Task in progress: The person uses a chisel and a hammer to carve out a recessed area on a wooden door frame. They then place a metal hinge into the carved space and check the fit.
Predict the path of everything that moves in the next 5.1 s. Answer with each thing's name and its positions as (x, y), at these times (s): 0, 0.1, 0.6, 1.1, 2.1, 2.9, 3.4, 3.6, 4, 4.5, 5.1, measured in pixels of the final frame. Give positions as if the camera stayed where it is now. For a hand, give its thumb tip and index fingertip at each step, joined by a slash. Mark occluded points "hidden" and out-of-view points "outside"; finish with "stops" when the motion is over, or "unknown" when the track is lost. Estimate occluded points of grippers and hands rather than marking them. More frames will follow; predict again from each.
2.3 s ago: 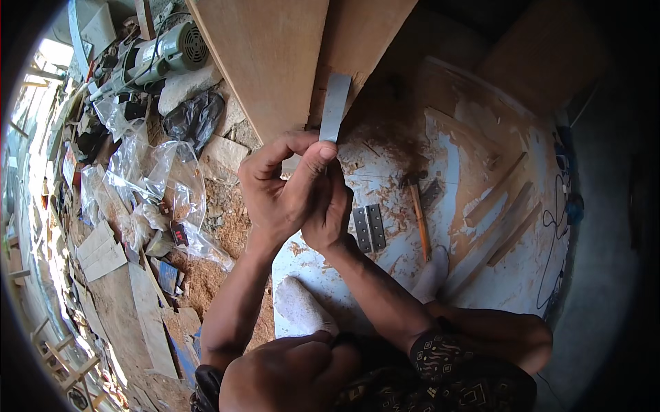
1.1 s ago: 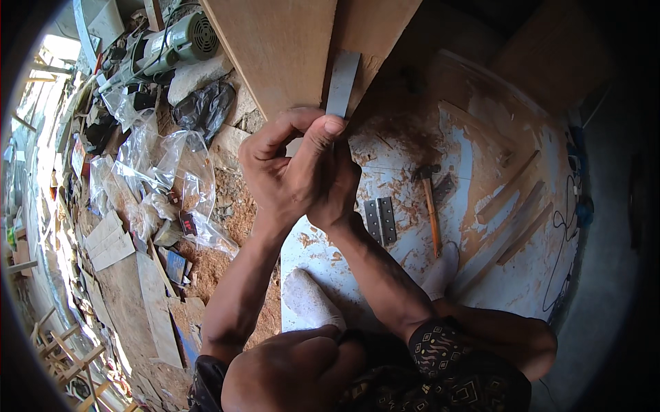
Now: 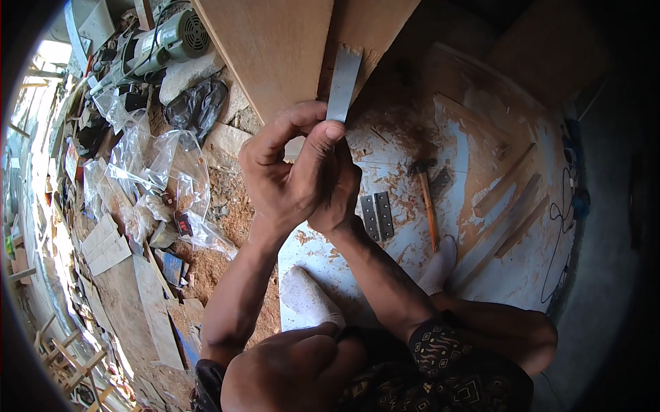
chisel with blue handle: (335, 126) (335, 125) (337, 134) (337, 129) (344, 136) (347, 139) (342, 136) (344, 135) (351, 122) (385, 163) (403, 169)
left hand: (337, 127)/(327, 116) (336, 126)/(327, 114) (338, 137)/(328, 123) (339, 129)/(330, 117) (345, 139)/(336, 125) (350, 138)/(341, 125) (345, 139)/(337, 126) (346, 138)/(336, 126) (350, 124)/(344, 112) (349, 86)/(343, 55) (366, 140)/(366, 98)
right hand: (311, 151)/(310, 127) (313, 152)/(312, 127) (322, 163)/(316, 140) (317, 156)/(315, 137) (331, 157)/(321, 140) (336, 162)/(325, 141) (325, 169)/(320, 146) (322, 170)/(319, 147) (324, 147)/(320, 130) (382, 175)/(359, 193) (400, 184)/(375, 203)

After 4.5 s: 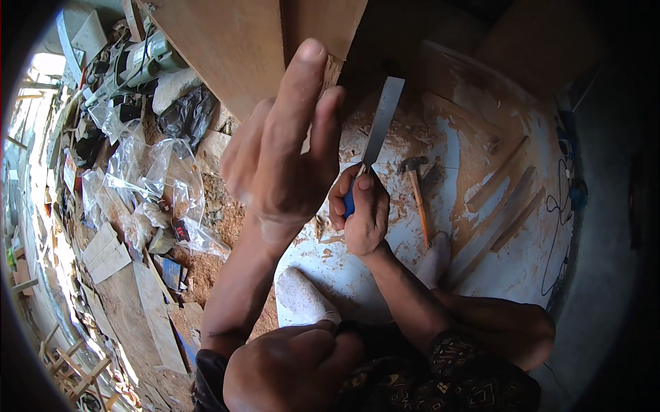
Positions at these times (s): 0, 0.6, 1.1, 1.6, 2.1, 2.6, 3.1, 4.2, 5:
chisel with blue handle: (367, 162) (385, 167) (321, 140) (309, 134) (306, 125) (310, 141) (370, 168) (418, 166) (516, 63)
left hand: (322, 90)/(312, 61) (343, 141)/(339, 101) (315, 141)/(333, 143) (304, 134)/(318, 139) (305, 119)/(315, 136) (310, 139)/(312, 139) (297, 77)/(293, 56) (434, 208)/(465, 168) (557, 110)/(548, 28)
right hand: (364, 174)/(343, 192) (382, 183)/(360, 201) (304, 179)/(307, 151) (282, 178)/(289, 144) (275, 162)/(276, 133) (293, 178)/(274, 181) (366, 177)/(346, 198) (462, 211)/(470, 168) unknown

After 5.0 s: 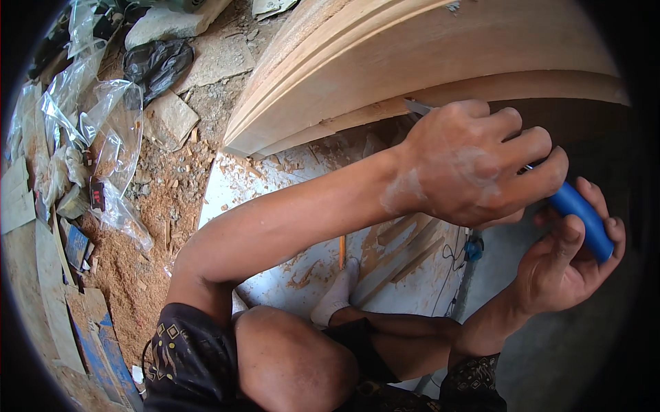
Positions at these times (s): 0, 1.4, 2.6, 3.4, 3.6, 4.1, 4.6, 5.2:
chisel with blue handle: (516, 165) (504, 168) (540, 166) (547, 145) (551, 145) (546, 139) (554, 148) (555, 142)
claw hammer with wooden handle: (342, 245) (349, 222) hidden (612, 299) hidden hidden hidden hidden
left hand: (522, 190)/(540, 158) (508, 166)/(518, 154) (573, 148)/(532, 154) (572, 121)/(531, 123) (572, 135)/(539, 123) (565, 122)/(541, 113) (574, 128)/(549, 114) (574, 133)/(547, 117)
right hand: (577, 227)/(609, 208) (339, 212)/(341, 215) unknown

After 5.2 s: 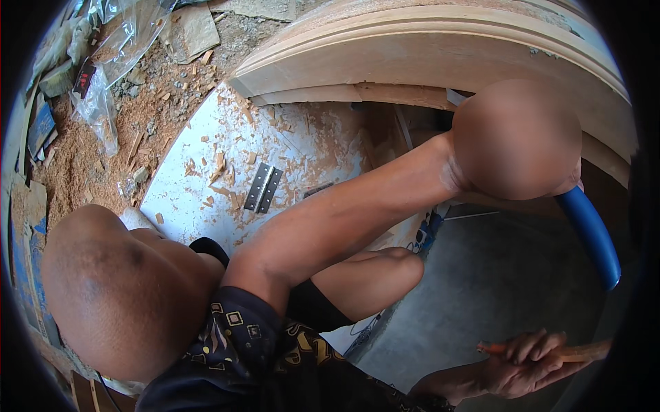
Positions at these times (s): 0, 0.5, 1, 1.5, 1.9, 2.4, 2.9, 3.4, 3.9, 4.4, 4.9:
chisel with blue handle: (552, 181) (546, 177) (546, 173) (549, 171) (551, 162) (551, 160) (550, 157) (528, 143) (539, 183) (534, 186) (532, 177)
claw hammer with wooden handle: (575, 353) (570, 334) (574, 347) (573, 358) (571, 350) (570, 341) (567, 332) (564, 325) (568, 339) (556, 341) (557, 337)
left hand: (567, 181)/(552, 159) (563, 168)/(555, 152) (560, 156)/(546, 158) (565, 149)/(548, 147) (568, 146)/(547, 143) (566, 139)/(544, 136) (568, 132)/(546, 128) (557, 128)/(534, 127) (561, 167)/(546, 167) (546, 168)/(538, 172) (553, 162)/(537, 160)
right hand: (555, 359)/(590, 338) (556, 356)/(588, 330) (556, 359)/(590, 336) (558, 369)/(592, 345) (553, 363)/(590, 339) (557, 349)/(590, 325) (557, 345)/(590, 316) (555, 341)/(588, 312) (560, 348)/(588, 326) (535, 355)/(574, 336) (538, 348)/(576, 326)

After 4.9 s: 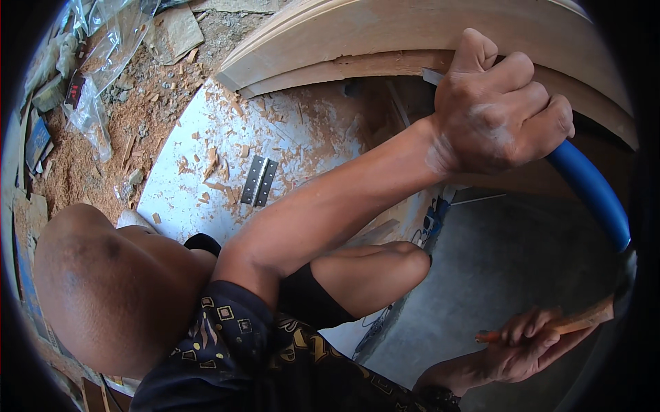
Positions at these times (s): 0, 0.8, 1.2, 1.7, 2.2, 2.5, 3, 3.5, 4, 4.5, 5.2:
chisel with blue handle: (536, 140) (536, 137) (535, 130) (533, 115) (522, 116) (519, 106) (534, 149) (528, 135) (528, 129) (518, 120) (525, 115)
claw hammer with wooden handle: (573, 322) (578, 325) (578, 331) (578, 325) (577, 319) (577, 325) (579, 324) (579, 330) (573, 319) (572, 307) (579, 331)
left hand: (557, 122)/(540, 120) (557, 111)/(543, 116) (556, 106)/(541, 110) (550, 91)/(534, 93) (549, 96)/(532, 91) (541, 91)/(525, 83) (556, 128)/(540, 122) (546, 113)/(533, 115) (541, 106)/(526, 109) (532, 97)/(517, 100) (538, 94)/(524, 93)

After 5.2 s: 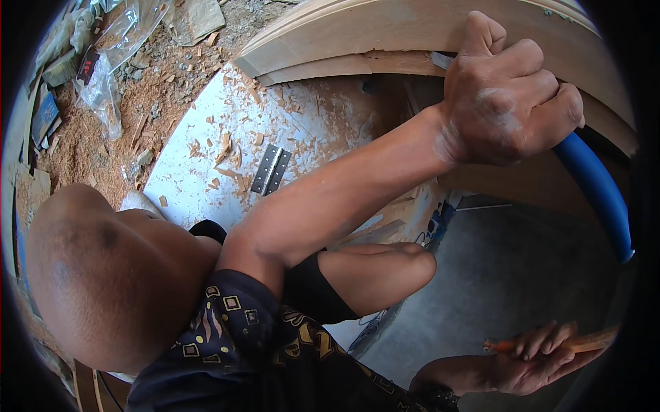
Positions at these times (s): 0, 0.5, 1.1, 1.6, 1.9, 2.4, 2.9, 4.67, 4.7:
chisel with blue handle: (547, 130) (545, 125) (554, 128) (549, 131) (548, 123) (547, 121) (544, 113) stops
claw hammer with wooden handle: (577, 344) (578, 353) (582, 344) (582, 346) (578, 333) (576, 321) (577, 333) (572, 320) (573, 321)
left hand: (560, 111)/(547, 108) (558, 115)/(547, 111) (554, 115)/(550, 110) (558, 85)/(560, 77) (560, 87)/(561, 78) (557, 84)/(562, 73) (554, 82)/(556, 78) (542, 84)/(532, 80) (548, 85)/(537, 81)

